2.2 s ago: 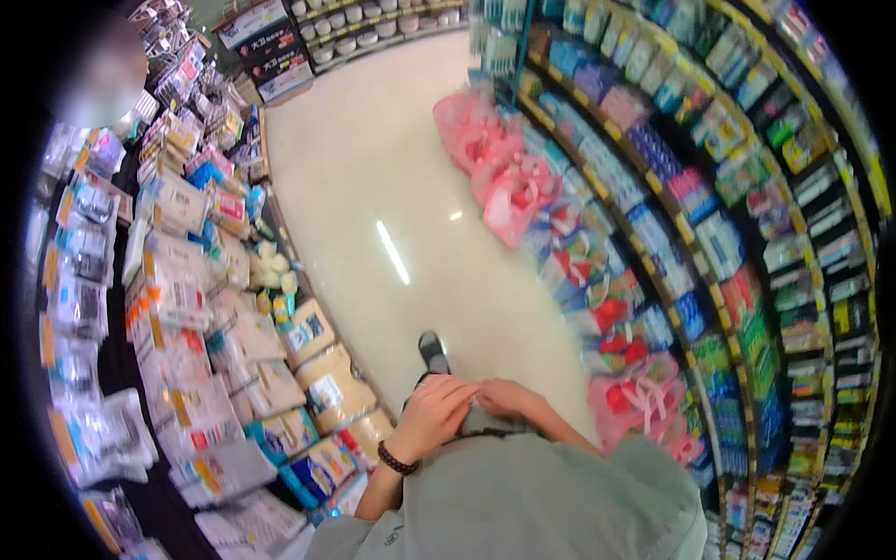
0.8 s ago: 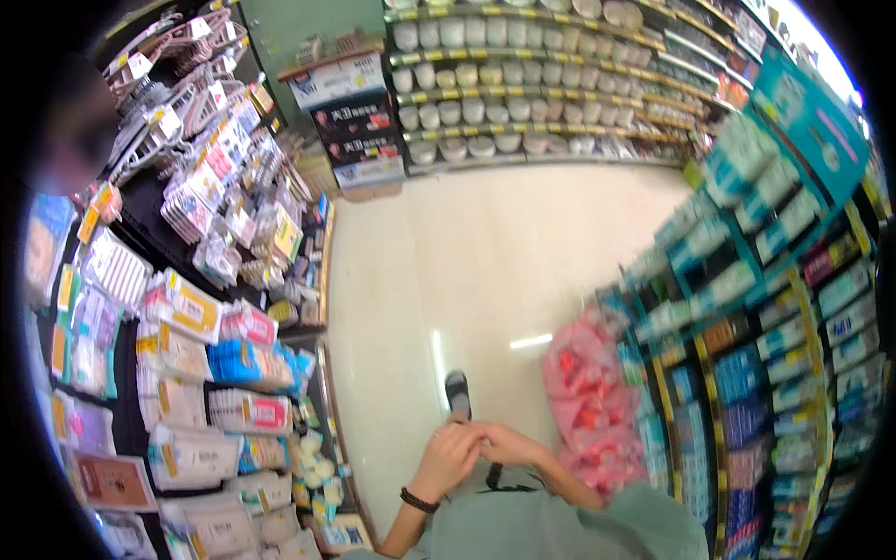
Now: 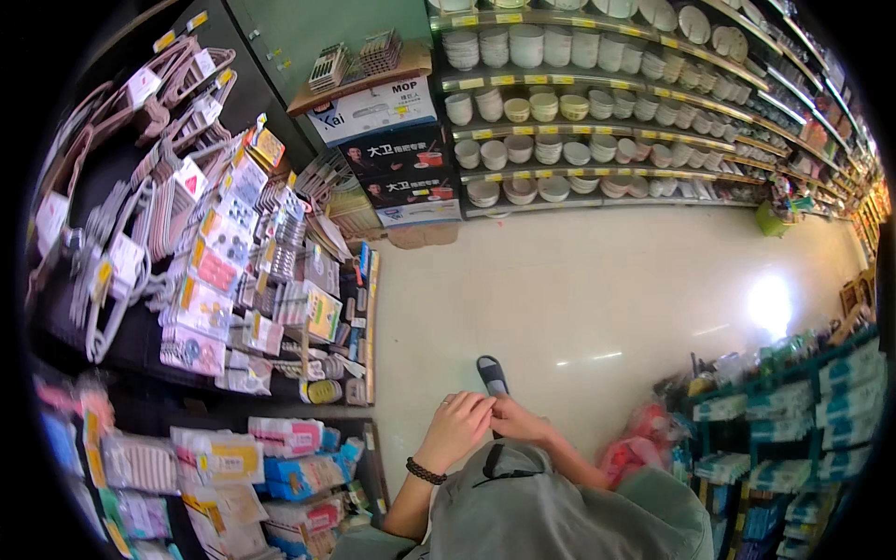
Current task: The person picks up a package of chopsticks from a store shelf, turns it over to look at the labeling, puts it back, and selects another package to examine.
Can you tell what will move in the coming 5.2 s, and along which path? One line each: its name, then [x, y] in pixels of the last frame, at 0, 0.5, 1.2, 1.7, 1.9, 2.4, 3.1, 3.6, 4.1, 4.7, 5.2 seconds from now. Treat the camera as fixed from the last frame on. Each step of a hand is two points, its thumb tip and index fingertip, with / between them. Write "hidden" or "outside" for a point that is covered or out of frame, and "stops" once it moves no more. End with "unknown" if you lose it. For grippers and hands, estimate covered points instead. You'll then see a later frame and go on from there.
light blue pack of steel chopsticks: hidden [354, 74] [354, 74] [354, 76] [352, 89] [354, 96] [320, 187] [403, 327] [408, 436] outside outside
left hand: [487, 413]/[490, 402] [422, 261]/[423, 247] [365, 107]/[364, 101] [365, 96]/[359, 88] [360, 114]/[354, 103] [349, 138]/[347, 129] [346, 180]/[312, 197] [406, 316]/[421, 351] [429, 428]/[442, 454] outside outside
right hand: [484, 416]/[478, 409] [425, 262]/[416, 266] [396, 154]/[387, 160] [368, 123]/[361, 126] [366, 116]/[357, 116] [355, 111]/[346, 119] [364, 204]/[357, 213] [384, 281]/[387, 305] [379, 381]/[382, 413] [358, 530]/[357, 553] outside

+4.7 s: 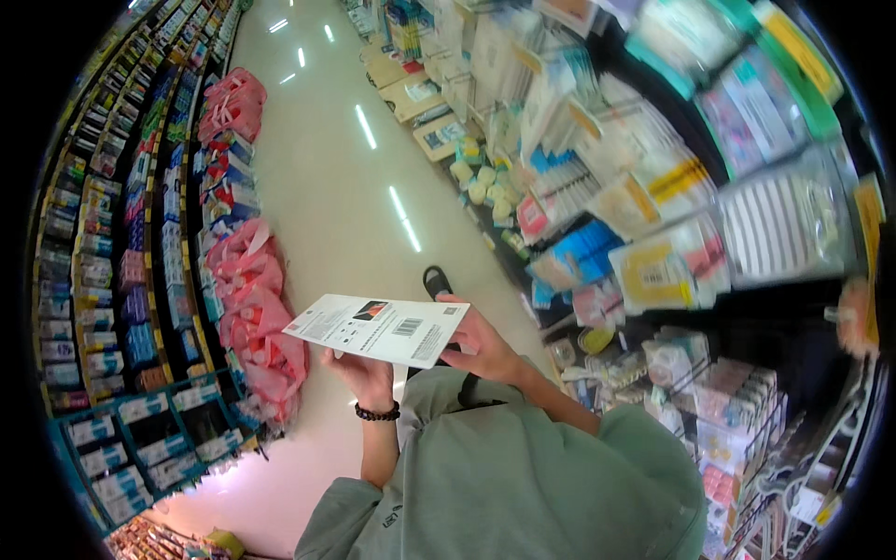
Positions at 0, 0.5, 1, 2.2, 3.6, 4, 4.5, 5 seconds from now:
light blue pack of steel chopsticks: [378, 329] [292, 137] [257, 92] [238, 37] outside outside outside outside
left hand: [324, 348]/[341, 312] [282, 183]/[272, 165] [244, 130]/[240, 130] [224, 61]/[229, 61] outside outside outside outside
right hand: [441, 359]/[434, 305] [362, 156]/[366, 128] [303, 95]/[298, 88] [258, 34]/[270, 34] outside outside outside outside

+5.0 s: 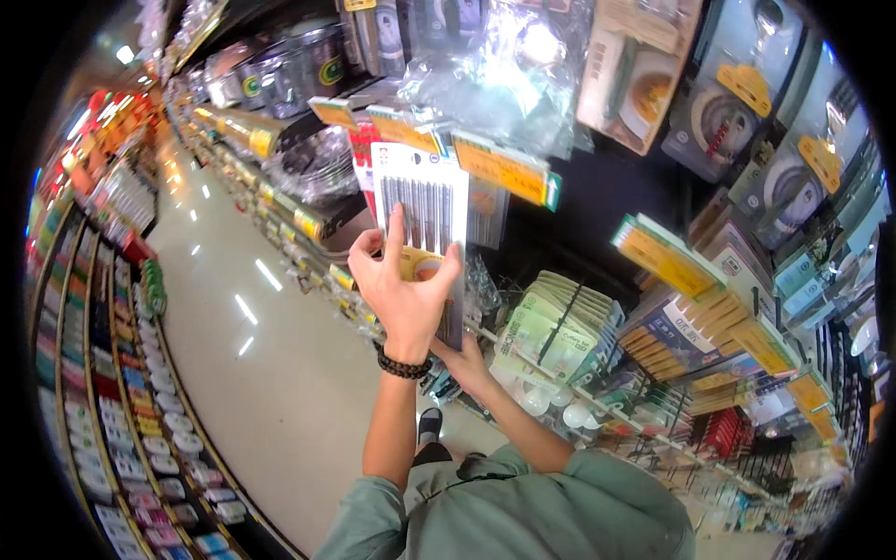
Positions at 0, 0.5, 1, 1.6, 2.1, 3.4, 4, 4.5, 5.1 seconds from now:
light blue pack of steel chopsticks: [423, 245] [454, 222] [449, 187] [498, 206] hidden hidden hidden hidden hidden
left hand: [450, 255]/[401, 211] [475, 235]/[436, 179] [504, 199]/[476, 167] [507, 345]/[517, 334] outside outside unknown
right hand: [430, 338]/[425, 336] [441, 316]/[445, 307] [500, 365]/[510, 345] [575, 498]/[572, 489] outside outside unknown

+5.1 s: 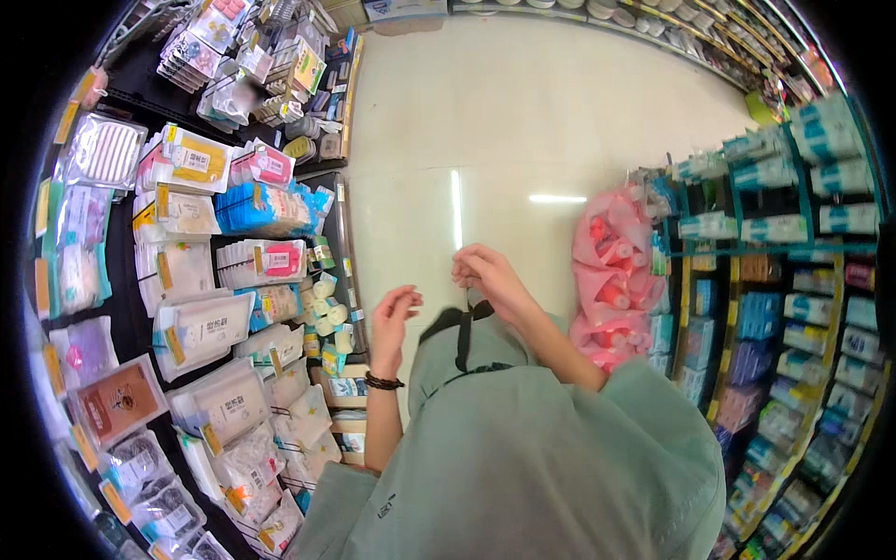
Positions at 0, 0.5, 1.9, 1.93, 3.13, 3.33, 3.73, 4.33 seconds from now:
left hand: [407, 299]/[414, 291] [382, 124]/[387, 122] outside outside outside outside outside outside
right hand: [466, 258]/[458, 264] [449, 91]/[442, 95] outside outside outside outside outside outside

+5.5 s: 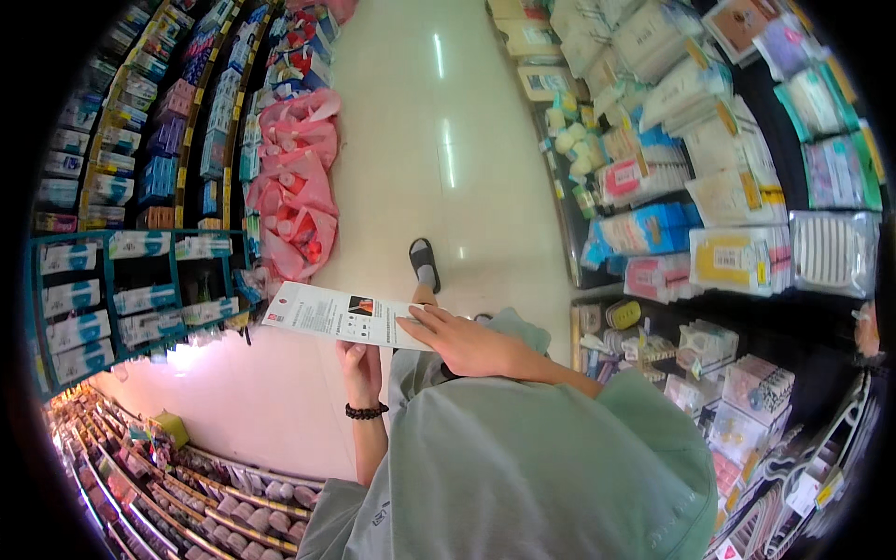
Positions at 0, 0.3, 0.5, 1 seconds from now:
light blue pack of steel chopsticks: [350, 316] [283, 212] [274, 161] [281, 47]
left hand: [359, 346]/[354, 311] [302, 252]/[307, 226] [291, 206]/[298, 186] [281, 90]/[286, 84]
right hand: [446, 349]/[406, 319] [387, 266]/[348, 227] [368, 219]/[335, 180] [344, 98]/[322, 72]

